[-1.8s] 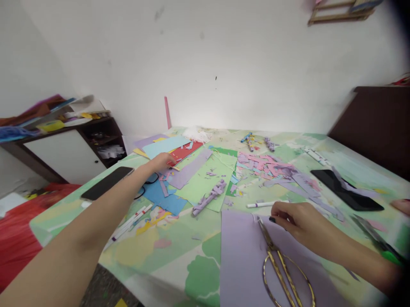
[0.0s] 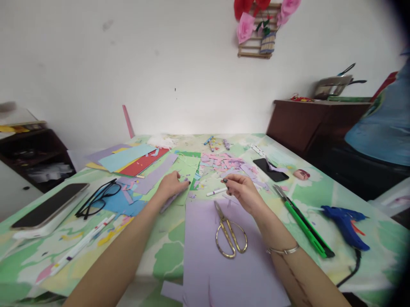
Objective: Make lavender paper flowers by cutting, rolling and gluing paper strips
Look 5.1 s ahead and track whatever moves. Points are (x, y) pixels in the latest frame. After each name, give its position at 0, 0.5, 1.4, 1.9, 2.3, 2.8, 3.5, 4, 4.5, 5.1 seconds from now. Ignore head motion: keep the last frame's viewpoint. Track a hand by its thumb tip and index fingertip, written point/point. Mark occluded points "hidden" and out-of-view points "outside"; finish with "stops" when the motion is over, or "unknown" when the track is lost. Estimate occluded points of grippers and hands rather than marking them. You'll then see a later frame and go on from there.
lavender rolled paper flower: (174, 194) (192, 181) (204, 189) (204, 187) (207, 191) (210, 196) (212, 200) (212, 197) (212, 197) (206, 191)
white string with small purple paper roll: (229, 189) (234, 197) (235, 201) (238, 200) (237, 202) (235, 204) hidden hidden hidden (222, 212)
left hand: (187, 181)/(181, 179) (195, 184)/(195, 181) (209, 192)/(208, 189) (210, 194)/(209, 182) (212, 199)/(212, 187) (213, 204)/(217, 183) (211, 204)/(218, 193) (208, 199)/(216, 190) (210, 199)/(220, 191) (206, 195)/(213, 194)
right hand: (224, 182)/(225, 182) (223, 184)/(224, 184) (228, 191)/(228, 192) (231, 188)/(231, 189) (228, 191)/(228, 192) (226, 195)/(226, 196) (219, 197)/(219, 200) (217, 198)/(216, 203) (222, 197)/(220, 200) (219, 202)/(218, 205)

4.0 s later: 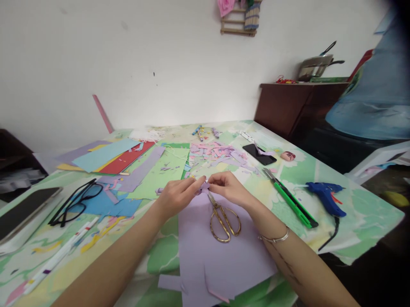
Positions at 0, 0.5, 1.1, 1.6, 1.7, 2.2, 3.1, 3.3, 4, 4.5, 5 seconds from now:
lavender rolled paper flower: (202, 187) (202, 186) (196, 181) (196, 183) (196, 182) (200, 186) (201, 190) (202, 188) (199, 195) (195, 193) (198, 197)
white string with small purple paper roll: hidden hidden (214, 200) (212, 201) (212, 201) (215, 199) (221, 194) (221, 196) (220, 197) hidden hidden
left hand: (199, 189)/(206, 179) (201, 189)/(210, 179) (196, 185)/(203, 183) (197, 187)/(205, 183) (197, 187)/(207, 182) (199, 187)/(209, 181) (202, 188)/(208, 175) (206, 193)/(208, 182) (202, 193)/(210, 187) (200, 190)/(207, 187) (202, 193)/(209, 192)
right hand: (208, 187)/(207, 192) (213, 186)/(212, 189) (211, 191)/(210, 194) (211, 193)/(211, 196) (211, 192)/(213, 196) (212, 184)/(215, 189) (211, 184)/(212, 189) (211, 184)/(211, 189) (210, 187)/(210, 189) (217, 178)/(214, 180) (327, 192)/(332, 190)

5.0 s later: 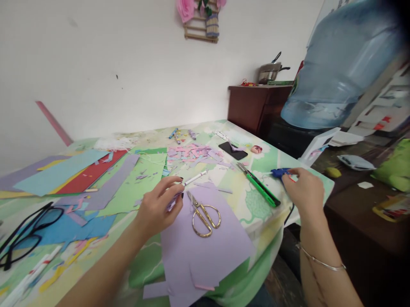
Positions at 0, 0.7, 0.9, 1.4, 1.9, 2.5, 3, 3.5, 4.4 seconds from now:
lavender rolled paper flower: (174, 200) (178, 200) (179, 201) (178, 200) (182, 208) (189, 210) stops
blue hot glue gun: (282, 174) (298, 162) (306, 157) (223, 179) (244, 202) (240, 211) (235, 212) stops
left hand: (178, 195)/(185, 192) (179, 199)/(185, 195) (179, 199)/(186, 196) (178, 200)/(185, 199) (185, 210)/(189, 200) (190, 217)/(195, 208) (189, 217)/(197, 211) (191, 218)/(197, 216) (188, 220)/(197, 218)

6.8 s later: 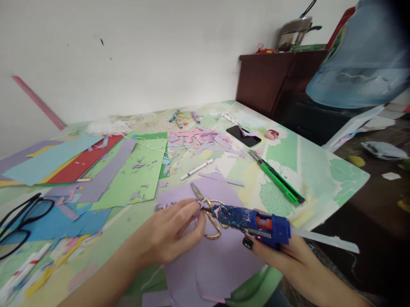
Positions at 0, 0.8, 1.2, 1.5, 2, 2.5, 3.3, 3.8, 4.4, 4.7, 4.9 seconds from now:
blue hot glue gun: (256, 224) (307, 177) (300, 186) stops
left hand: (194, 221)/(201, 219) (190, 222)/(201, 218) (191, 223)/(199, 220) (190, 226)/(201, 217) (186, 227)/(199, 220) (183, 223)/(195, 213) (192, 217)/(197, 209) stops
right hand: (251, 243)/(242, 216) (296, 183)/(308, 187) (280, 190)/(278, 179) (207, 234)/(199, 219) (206, 218)/(202, 226) (210, 212)/(216, 226) (212, 212)/(222, 224) (210, 210)/(219, 223) (208, 205)/(212, 220) (205, 205)/(207, 219) (205, 204)/(206, 218)

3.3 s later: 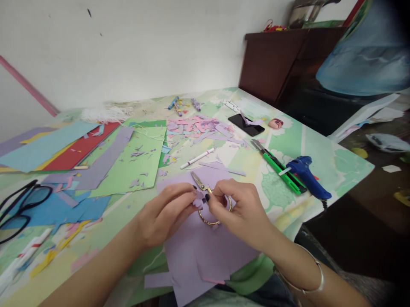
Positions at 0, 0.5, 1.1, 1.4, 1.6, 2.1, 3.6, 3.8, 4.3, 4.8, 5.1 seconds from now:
lavender rolled paper flower: (197, 199) (196, 199) (196, 197) (196, 197) (195, 197) (195, 196) (195, 195) (195, 195) (195, 196) (192, 193) (185, 189)
left hand: (192, 204)/(199, 196) (191, 205)/(197, 196) (192, 203)/(200, 194) (193, 204)/(200, 194) (192, 204)/(199, 195) (192, 201)/(195, 193) (191, 201)/(196, 195) (191, 202)/(196, 196) (192, 202)/(197, 196) (189, 199)/(191, 193) (184, 193)/(186, 186)
right hand: (214, 199)/(224, 211) (212, 198)/(220, 211) (210, 192)/(213, 208) (207, 192)/(209, 206) (207, 192)/(208, 206) (208, 194)/(210, 208) (212, 197)/(203, 195) (213, 198)/(201, 199) (214, 198)/(202, 197) (222, 184)/(218, 174) (221, 155)/(209, 150)

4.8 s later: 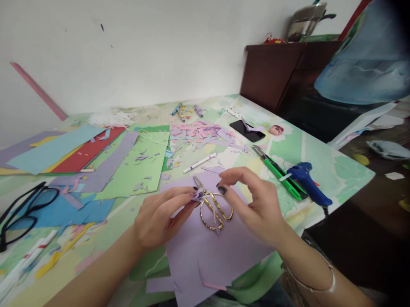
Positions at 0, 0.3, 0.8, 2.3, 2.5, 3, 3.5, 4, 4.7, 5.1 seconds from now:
lavender rolled paper flower: (195, 197) (189, 193) (183, 186) (178, 182) (177, 183) (175, 185) (174, 185) (169, 189) (166, 189) (176, 184)
white marker with purple bands: (201, 163) (201, 163) (193, 162) (222, 163) (221, 159) (228, 174) (224, 164) (225, 174) (224, 175) (223, 162)
white string with small purple paper roll: (217, 229) (211, 228) (196, 219) (195, 205) (194, 205) (194, 205) (194, 205) (194, 204) (187, 193) hidden
left hand: (192, 203)/(196, 197) (188, 197)/(190, 190) (180, 190)/(186, 182) (178, 185)/(181, 178) (179, 185)/(182, 177) (180, 186)/(181, 177) (179, 187)/(179, 177) (178, 187)/(175, 174) (176, 186)/(167, 171) (177, 186)/(180, 180)
right hand: (225, 189)/(221, 179) (223, 160)/(212, 156) (211, 156)/(206, 158) (202, 179)/(196, 175) (204, 175)/(198, 170) (208, 178)/(204, 191) (207, 176)/(203, 178) (207, 181)/(201, 186) (208, 183)/(203, 181) (209, 178)/(207, 168)

